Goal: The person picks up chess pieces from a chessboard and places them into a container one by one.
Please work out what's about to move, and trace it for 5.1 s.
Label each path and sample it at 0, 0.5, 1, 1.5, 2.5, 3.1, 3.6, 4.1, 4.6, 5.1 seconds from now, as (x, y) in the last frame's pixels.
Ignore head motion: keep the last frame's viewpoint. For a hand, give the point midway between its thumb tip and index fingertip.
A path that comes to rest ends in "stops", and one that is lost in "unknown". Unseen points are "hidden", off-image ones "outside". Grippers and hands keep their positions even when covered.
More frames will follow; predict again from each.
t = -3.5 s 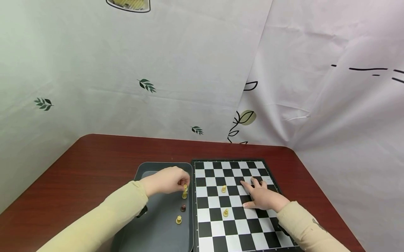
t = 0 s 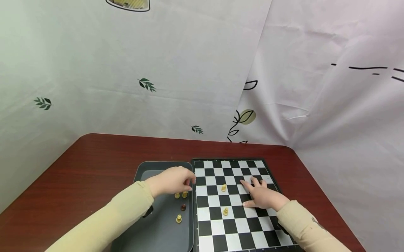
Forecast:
cream chess pawn: (225, 211) (225, 211) (225, 211) (226, 211) (226, 211) (227, 210) (214, 207) (197, 204) (183, 205) (178, 207)
left hand: (190, 190) (212, 193) (225, 206) (226, 214) (224, 214) (225, 212) (213, 210) (195, 207) (179, 209) (174, 211)

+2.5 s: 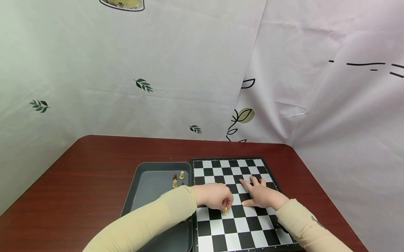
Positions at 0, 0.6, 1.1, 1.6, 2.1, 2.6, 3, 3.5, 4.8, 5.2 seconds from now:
cream chess pawn: (225, 211) (226, 210) (213, 207) (196, 204) (182, 206) (177, 207) stops
left hand: (223, 214) (224, 212) (211, 210) (193, 208) (178, 210) (173, 211) (171, 212) (171, 212) (186, 199) (198, 198)

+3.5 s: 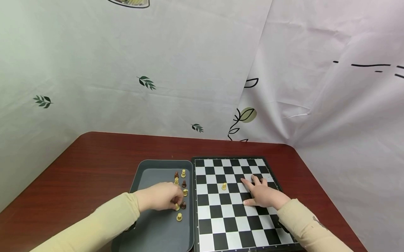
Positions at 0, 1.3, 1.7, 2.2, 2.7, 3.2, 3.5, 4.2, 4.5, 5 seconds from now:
left hand: (172, 210) (188, 198) (200, 197) (214, 197) (223, 193) (224, 186) stops

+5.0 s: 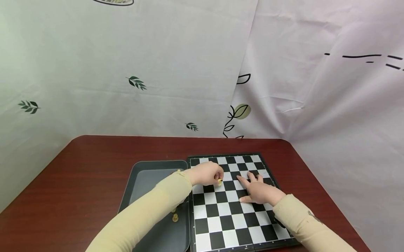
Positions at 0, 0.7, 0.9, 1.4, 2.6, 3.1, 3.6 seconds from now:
cream chess pawn: (219, 182) (212, 183) (209, 185) (199, 187) (164, 186) stops
left hand: (217, 184) (210, 186) (207, 187) (197, 189) (160, 189) stops

